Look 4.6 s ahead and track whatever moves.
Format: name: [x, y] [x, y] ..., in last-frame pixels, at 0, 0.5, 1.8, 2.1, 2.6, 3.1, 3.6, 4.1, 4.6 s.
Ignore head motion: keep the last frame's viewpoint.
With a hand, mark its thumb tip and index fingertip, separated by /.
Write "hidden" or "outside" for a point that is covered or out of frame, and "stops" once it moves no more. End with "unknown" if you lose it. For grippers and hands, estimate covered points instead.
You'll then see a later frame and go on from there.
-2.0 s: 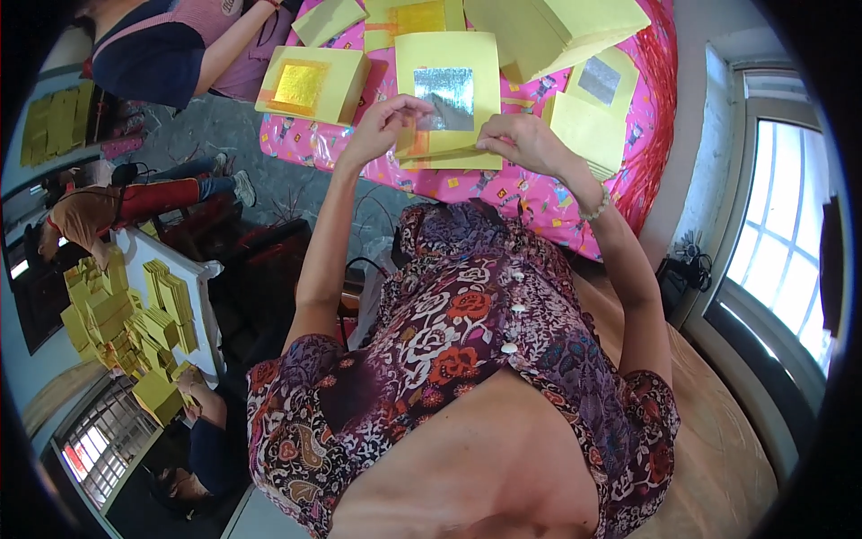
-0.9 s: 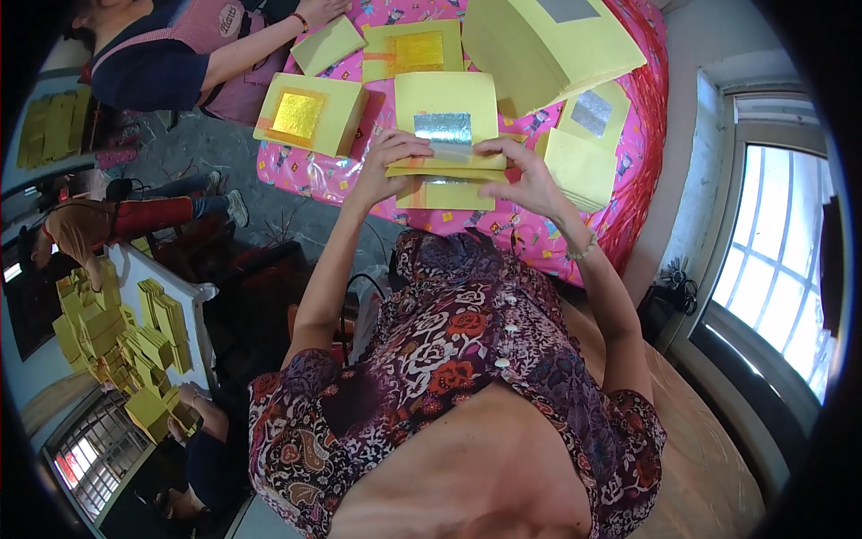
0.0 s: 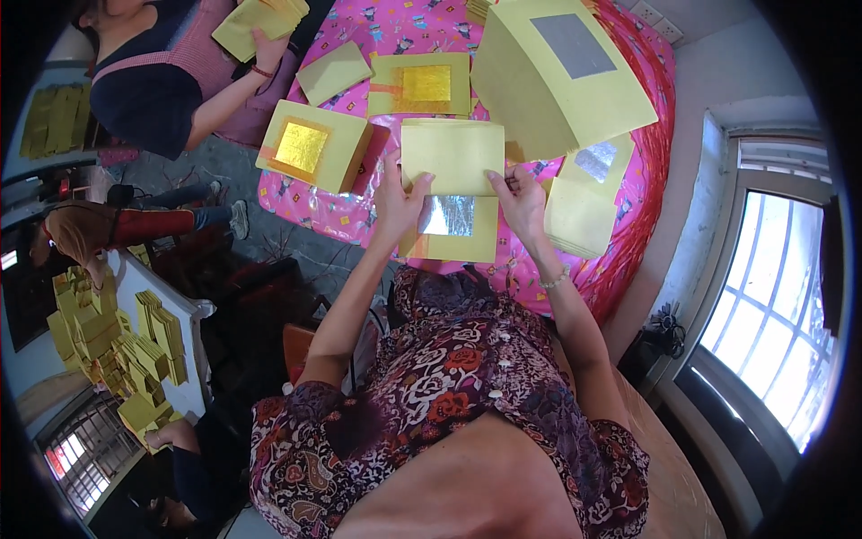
sheaf of yellow joss paper with silver foil: [453, 156] [452, 156] [460, 161] [465, 155] [470, 156] [467, 151] stops
left hand: [428, 175]/[403, 150] [427, 171]/[401, 148] [438, 177]/[425, 164] [446, 167]/[435, 153] [474, 181]/[460, 166] [473, 181]/[455, 163] [473, 183]/[454, 164] [467, 181]/[454, 165] [443, 184]/[436, 165]
right hand: [489, 176]/[500, 184] [490, 173]/[499, 179] [493, 177]/[507, 182] [497, 169]/[509, 172] [500, 173]/[513, 175] [490, 185]/[503, 185] [495, 184]/[507, 183] [475, 187]/[483, 184] [475, 184]/[479, 182]

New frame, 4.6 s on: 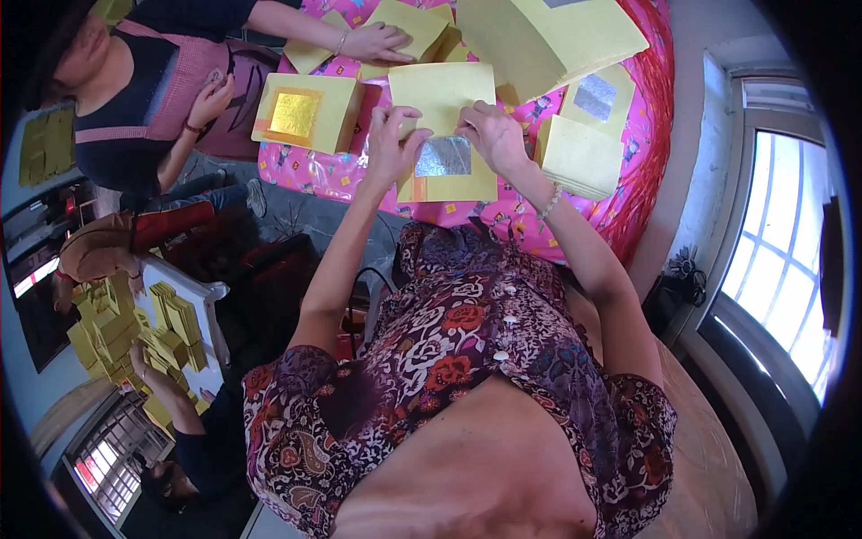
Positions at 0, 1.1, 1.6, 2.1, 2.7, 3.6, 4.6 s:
sheaf of yellow joss paper with silver foil: [442, 96] [461, 98] [468, 96] [614, 166] [595, 167] [596, 165] hidden
stack of folded yellow paper: [580, 158] [580, 158] [580, 158] [580, 158] [580, 158] [594, 171] [595, 177]
left hand: [427, 133]/[416, 114] [424, 126]/[412, 121] [436, 115]/[416, 104] [596, 172]/[587, 155] [574, 169]/[563, 154] [577, 187]/[557, 174] [587, 201]/[576, 170]
right hand: [462, 130]/[467, 126] [483, 137]/[486, 124] [490, 135]/[499, 117] [632, 181]/[634, 173] [616, 180]/[625, 174] [600, 177]/[615, 153] [598, 185]/[621, 176]

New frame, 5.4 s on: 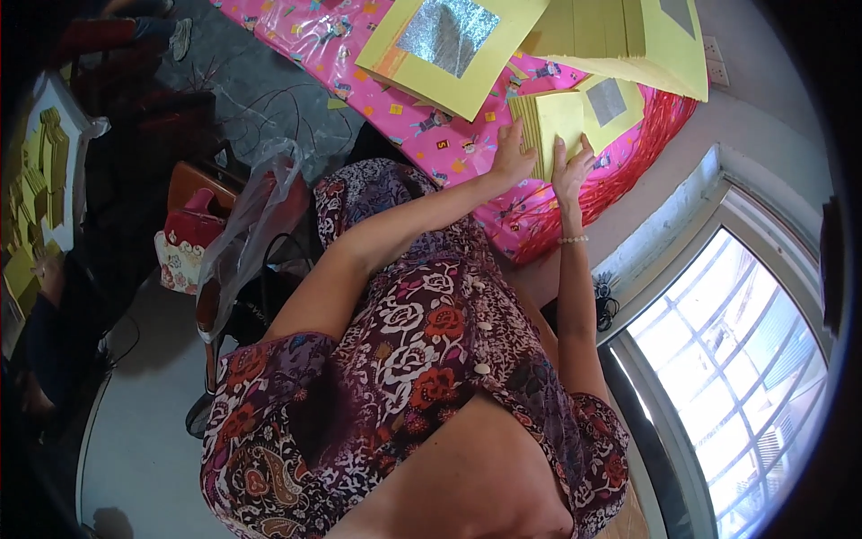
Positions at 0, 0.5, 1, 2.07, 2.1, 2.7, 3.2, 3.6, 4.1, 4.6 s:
stack of folded yellow paper: [548, 131] [550, 130] [542, 127] [536, 115] [535, 112] [548, 145] [557, 147] [561, 132] stops
left hand: [533, 151]/[517, 117] [542, 143]/[513, 115] [540, 155]/[499, 117] [527, 138]/[512, 119] [525, 131]/[516, 116] [544, 185]/[521, 155] outside outside outside outside
right hand: [554, 140]/[584, 136] [555, 142]/[586, 138] [550, 141]/[576, 136] [544, 137]/[580, 126] [540, 133]/[577, 121] [576, 176]/[606, 168] [613, 168]/[632, 160] [647, 145]/[656, 143] [651, 127]/[660, 128] [660, 145]/[669, 146]

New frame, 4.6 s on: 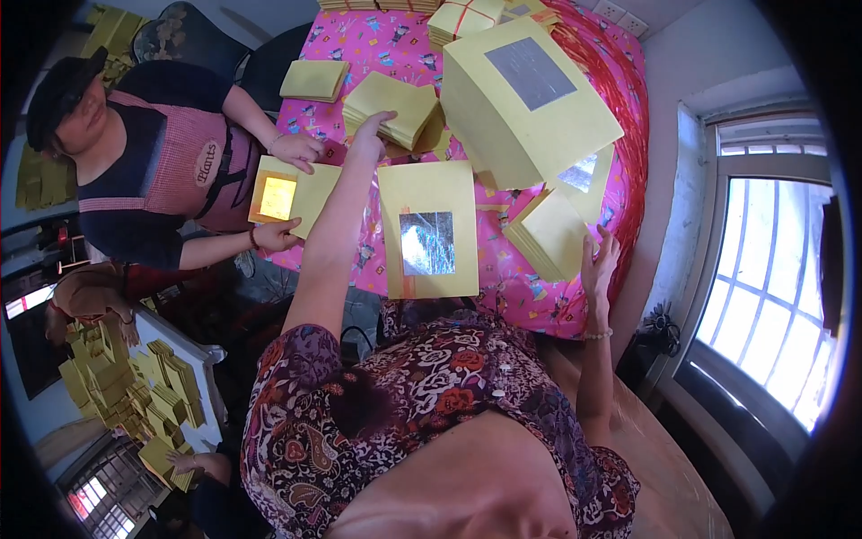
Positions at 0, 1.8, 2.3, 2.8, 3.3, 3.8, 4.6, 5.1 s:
stack of folded yellow paper: [550, 234] [491, 219] stops
thick stack of folded yellow paper: [391, 109] [585, 274] [567, 260] [566, 250] [542, 225] [517, 230] [521, 233] [532, 234]
left hand: [395, 108]/[389, 114] [595, 359]/[603, 321] [591, 284]/[587, 245] [569, 257]/[540, 225] [481, 240]/[486, 244] [509, 233]/[486, 228] [519, 236]/[463, 230] [490, 239]/[470, 218]
right hand: [589, 237]/[601, 227] [609, 323]/[619, 304] [613, 285]/[613, 246] [585, 249]/[585, 219] [538, 212]/[529, 196] [513, 218]/[511, 201] [523, 220]/[539, 196] [539, 214]/[552, 207]

